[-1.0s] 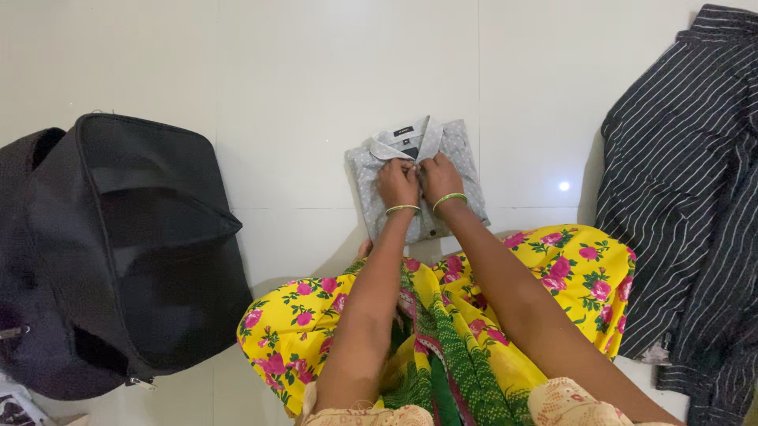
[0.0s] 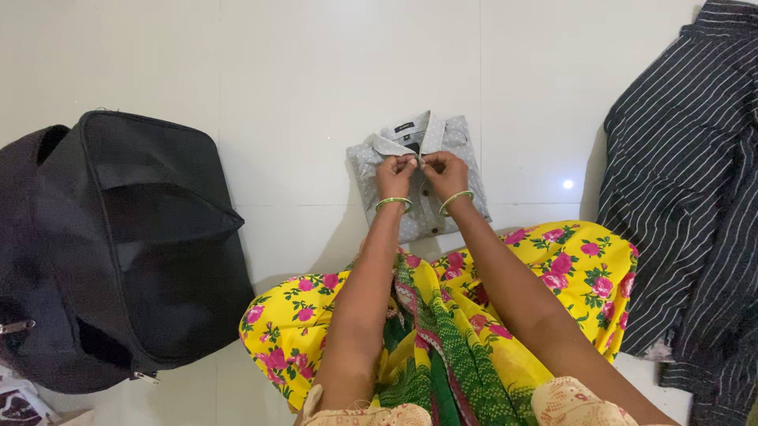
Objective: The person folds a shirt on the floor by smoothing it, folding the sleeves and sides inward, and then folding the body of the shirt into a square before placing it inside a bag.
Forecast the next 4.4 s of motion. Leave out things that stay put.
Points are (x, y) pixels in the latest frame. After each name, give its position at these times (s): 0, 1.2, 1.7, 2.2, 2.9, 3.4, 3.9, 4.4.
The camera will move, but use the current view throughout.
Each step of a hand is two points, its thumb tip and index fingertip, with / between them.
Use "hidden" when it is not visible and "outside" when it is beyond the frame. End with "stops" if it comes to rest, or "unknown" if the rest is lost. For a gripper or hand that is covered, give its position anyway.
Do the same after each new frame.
light grey collared shirt: (419, 179) (420, 177) (420, 178) (421, 178) (420, 177) (416, 179) (413, 186) (423, 197)
left hand: (414, 162)/(412, 159) (410, 162)/(404, 162) (410, 167)/(406, 166) (415, 170)/(411, 175) (399, 178)/(380, 159) (388, 177)/(361, 156) (374, 186)/(337, 173) (386, 194)/(362, 185)
right hand: (424, 166)/(425, 161) (417, 171)/(420, 168) (417, 169)/(423, 167) (423, 175)/(428, 172) (439, 162)/(451, 133) (442, 165)/(457, 133) (454, 169)/(480, 145) (456, 193)/(473, 180)

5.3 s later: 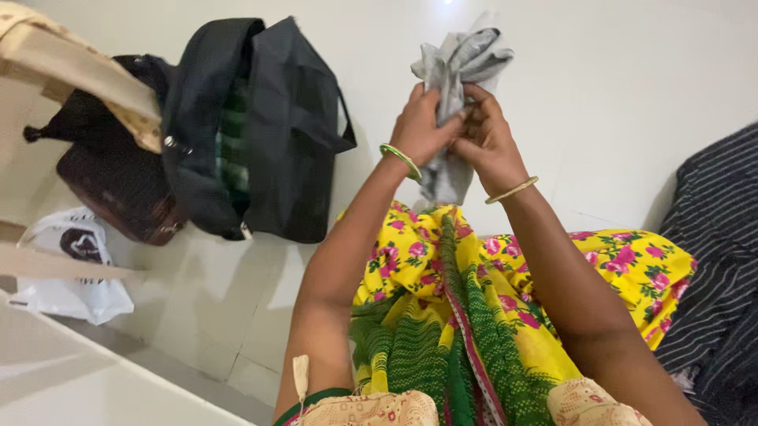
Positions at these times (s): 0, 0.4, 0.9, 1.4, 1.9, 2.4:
light grey collared shirt: (454, 104) (339, 96) (230, 81) (259, 110) (268, 119) (247, 95)
left hand: (465, 119)/(446, 99) (319, 91)/(308, 73) (222, 84)/(217, 79) (261, 114)/(243, 103) (269, 145)/(253, 138) (269, 154)/(273, 132)
right hand: (453, 143)/(464, 89) (458, 169)/(463, 111) (537, 171)/(538, 143) (551, 169)/(550, 149) (563, 196)/(564, 175) (517, 254)/(491, 238)

